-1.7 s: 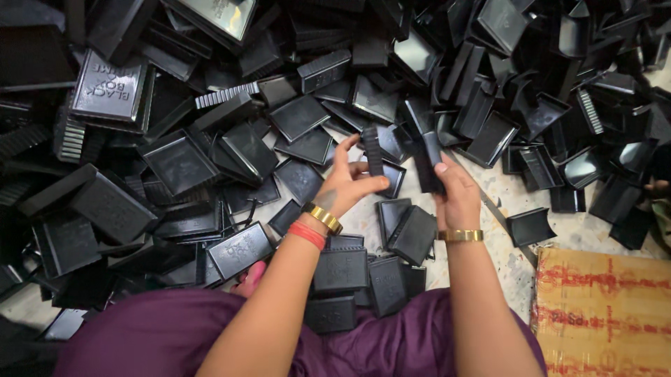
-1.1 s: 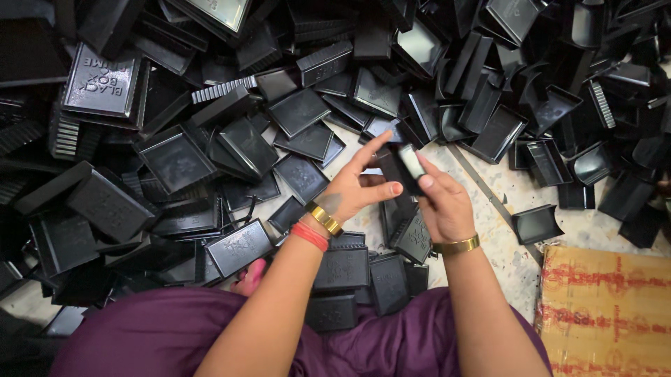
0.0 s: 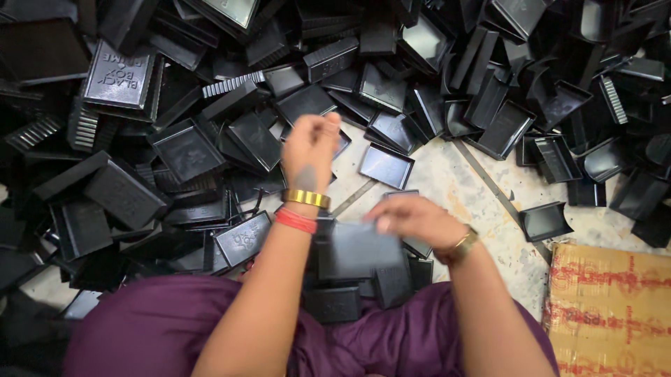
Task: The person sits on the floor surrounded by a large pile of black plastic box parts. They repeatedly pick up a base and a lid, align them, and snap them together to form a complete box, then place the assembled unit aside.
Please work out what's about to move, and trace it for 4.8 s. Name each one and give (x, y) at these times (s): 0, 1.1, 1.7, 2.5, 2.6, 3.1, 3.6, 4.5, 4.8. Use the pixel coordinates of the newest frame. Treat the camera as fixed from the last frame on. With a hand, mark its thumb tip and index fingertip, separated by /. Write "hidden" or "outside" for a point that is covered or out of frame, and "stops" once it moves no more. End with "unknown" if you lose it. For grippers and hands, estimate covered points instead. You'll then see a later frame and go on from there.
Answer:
black plastic box base: hidden (367, 178) (381, 172) (380, 168) (382, 165) (395, 143) (370, 175) (368, 182) (366, 277)
black ribbed box lid: hidden hidden hidden hidden (304, 85) (315, 257) (351, 175) (365, 170) hidden
left hand: (335, 118)/(330, 129) (254, 110)/(254, 92) (275, 145)/(270, 123) (312, 100)/(301, 71) (319, 100)/(295, 71) (344, 280)/(285, 239) (359, 194)/(347, 141) (342, 170)/(339, 163) (272, 162)/(272, 154)
right hand: (380, 226)/(367, 220) (356, 202)/(367, 157) (370, 188)/(383, 157) (376, 179)/(389, 150) (378, 176)/(392, 149) (393, 163)/(399, 138) (380, 188)/(368, 163) (383, 188)/(386, 163) (362, 240)/(349, 229)

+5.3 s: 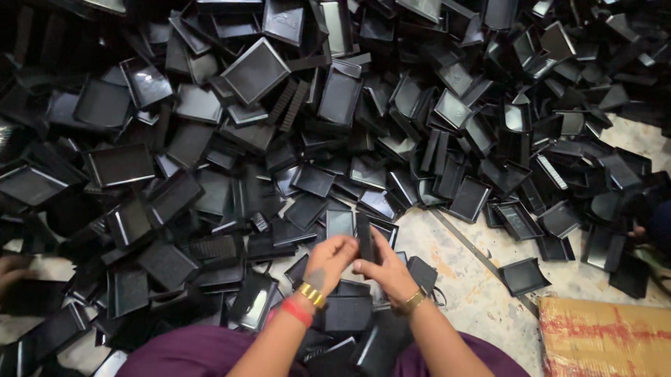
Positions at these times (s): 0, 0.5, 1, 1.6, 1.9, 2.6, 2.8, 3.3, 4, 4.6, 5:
black plastic box base: (340, 223) (345, 232) (351, 231) (347, 252) (341, 248) (361, 257) (355, 272) (338, 348) stops
black ribbed box lid: (365, 237) (367, 239) (369, 231) (357, 242) (350, 244) (363, 245) hidden hidden hidden hidden hidden
black plastic box base: hidden hidden hidden hidden hidden (365, 231) (365, 231) (364, 238) (370, 259) (351, 231) (350, 242)
left hand: (353, 243)/(354, 241) (357, 251)/(350, 237) (356, 245)/(336, 215) (331, 225)/(332, 210) (326, 224)/(332, 214) (330, 224)/(347, 236) (339, 222)/(339, 237) (297, 238)/(295, 231) (344, 237)/(324, 238) (362, 244)/(339, 232) (351, 230)/(339, 210)
right hand: (358, 265)/(369, 228) (378, 239)/(369, 238) (374, 244)/(368, 225) (364, 255)/(362, 230) (352, 269)/(356, 233) (380, 260)/(372, 254) (378, 270)/(364, 268) (366, 265)/(366, 249) (377, 278)/(375, 245) (361, 266)/(374, 228) (361, 264)/(364, 235)

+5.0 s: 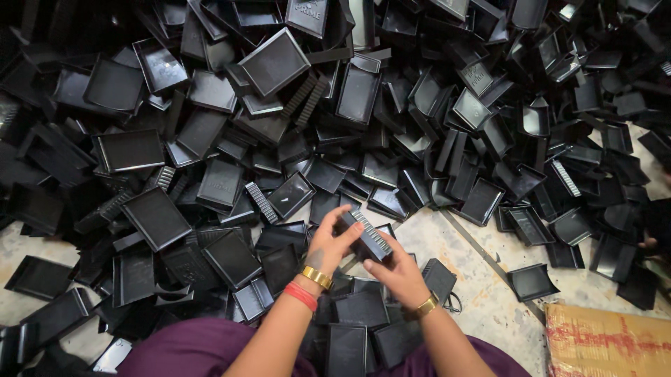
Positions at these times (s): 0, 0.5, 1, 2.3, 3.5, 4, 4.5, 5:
black plastic box base: (360, 241) (359, 247) (360, 237) (394, 256) hidden hidden hidden hidden
black ribbed plastic box: hidden hidden hidden hidden (372, 249) (367, 267) (352, 314) (360, 311)
left hand: (360, 228)/(348, 207) (363, 234)/(355, 212) (349, 221)/(340, 217) (313, 218)/(309, 213) (366, 241)/(360, 220) (368, 234)/(348, 235) (324, 238)/(317, 238) (325, 259)/(320, 250)
right hand: (369, 263)/(373, 233) (372, 269)/(373, 234) (373, 259)/(381, 229) (409, 233)/(386, 234) (384, 246)/(383, 222) (363, 281)/(362, 246) (377, 315)/(358, 296) (399, 280)/(404, 249)

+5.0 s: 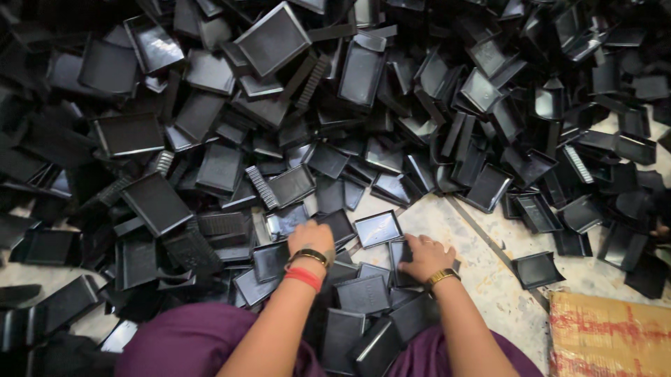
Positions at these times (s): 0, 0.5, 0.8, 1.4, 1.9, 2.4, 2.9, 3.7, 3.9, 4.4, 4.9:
black plastic box tray: (335, 227) (341, 218) (354, 235) (337, 234) hidden hidden hidden hidden hidden hidden hidden
black plastic box base: (402, 260) (397, 256) (388, 258) (382, 247) (381, 230) (367, 236) (370, 238) (344, 261) (362, 294) stops
left hand: (328, 245)/(323, 235) (352, 238)/(322, 205) (352, 226)/(339, 214) (321, 239)/(322, 224) (345, 231)/(338, 215) (366, 230)/(350, 205) (371, 236)/(353, 208) (320, 225)/(305, 215) (322, 221)/(308, 213) (335, 195)/(335, 204) (248, 183)/(211, 142)
right hand: (402, 266)/(408, 235) (394, 266)/(409, 242) (390, 245)/(403, 229) (376, 268)/(388, 225) (379, 248)/(398, 213) (390, 239)/(385, 223) (388, 237)/(376, 224) (391, 231)/(384, 230) (370, 244)/(364, 235) (406, 228)/(388, 212) (405, 223)/(401, 205)

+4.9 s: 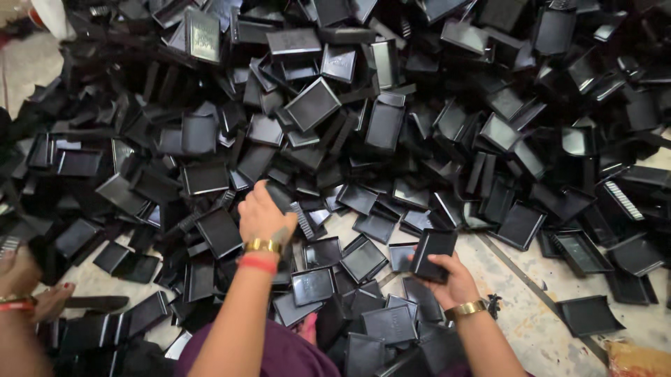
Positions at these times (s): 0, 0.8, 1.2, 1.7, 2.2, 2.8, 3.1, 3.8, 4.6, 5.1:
black plastic box base: (434, 254) (405, 247) (401, 280) hidden hidden hidden hidden hidden hidden hidden
black ribbed box lid: (279, 197) (399, 262) (398, 278) hidden hidden hidden hidden hidden hidden hidden
black plastic box base: hidden hidden hidden hidden hidden (413, 277) (425, 269) (423, 268) stops
black ribbed box lid: hidden hidden hidden hidden hidden hidden hidden (318, 226) (365, 221) (409, 260)
left hand: (289, 217)/(262, 184) (388, 252)/(367, 230) (390, 248)/(383, 255) (364, 255)/(353, 254) (339, 245)/(341, 237) (364, 228)/(359, 220) (347, 251)/(333, 239) (348, 250)/(328, 234) (380, 244)/(362, 216) (408, 262)/(402, 236)
right hand: (435, 259)/(432, 241) (404, 272)/(406, 246) (422, 285)/(411, 270) (398, 284)/(405, 255) (403, 308)/(389, 289) (418, 257)/(407, 251) (437, 253)/(418, 256) (430, 254)/(418, 259) (439, 252)/(426, 249) (431, 255)/(427, 244)

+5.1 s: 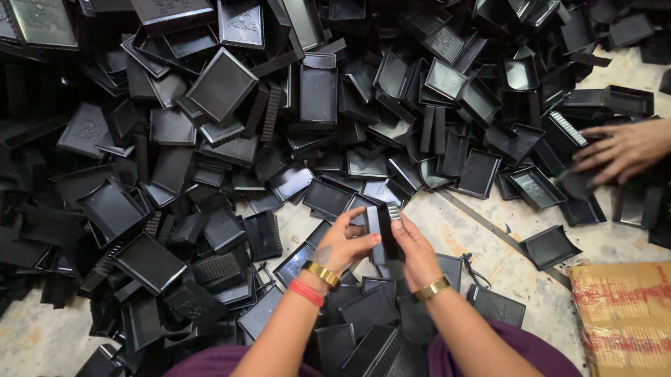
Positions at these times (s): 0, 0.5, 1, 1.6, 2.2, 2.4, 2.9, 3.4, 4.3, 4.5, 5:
black plastic box base: (391, 232) (367, 234) (389, 265) hidden hidden hidden hidden hidden hidden hidden hidden
black plastic box base: hidden hidden (369, 217) (369, 217) (369, 217) (372, 215) (393, 226) (378, 228) (371, 210) (374, 211) (379, 288)
black ribbed box lid: hidden (328, 197) (328, 197) (314, 210) (304, 206) (318, 210) (327, 208) (368, 229) hidden hidden hidden
left hand: (375, 238)/(364, 210) (366, 220)/(351, 206) (371, 247)/(371, 243) (315, 232)/(318, 225) (307, 217)/(308, 218) (355, 219)/(354, 212) (325, 225)/(321, 218) (369, 213)/(337, 187) (352, 208)/(345, 195) (359, 214)/(351, 199) (307, 205)/(301, 194)
right hand: (397, 224)/(391, 212) (370, 252)/(377, 229) (415, 217)/(403, 212) (378, 261)/(375, 244) (376, 253)/(374, 235) (377, 238)/(390, 202) (398, 221)/(391, 215) (376, 238)/(374, 211) (392, 230)/(396, 209) (404, 226)/(400, 215) (388, 260)/(397, 266)

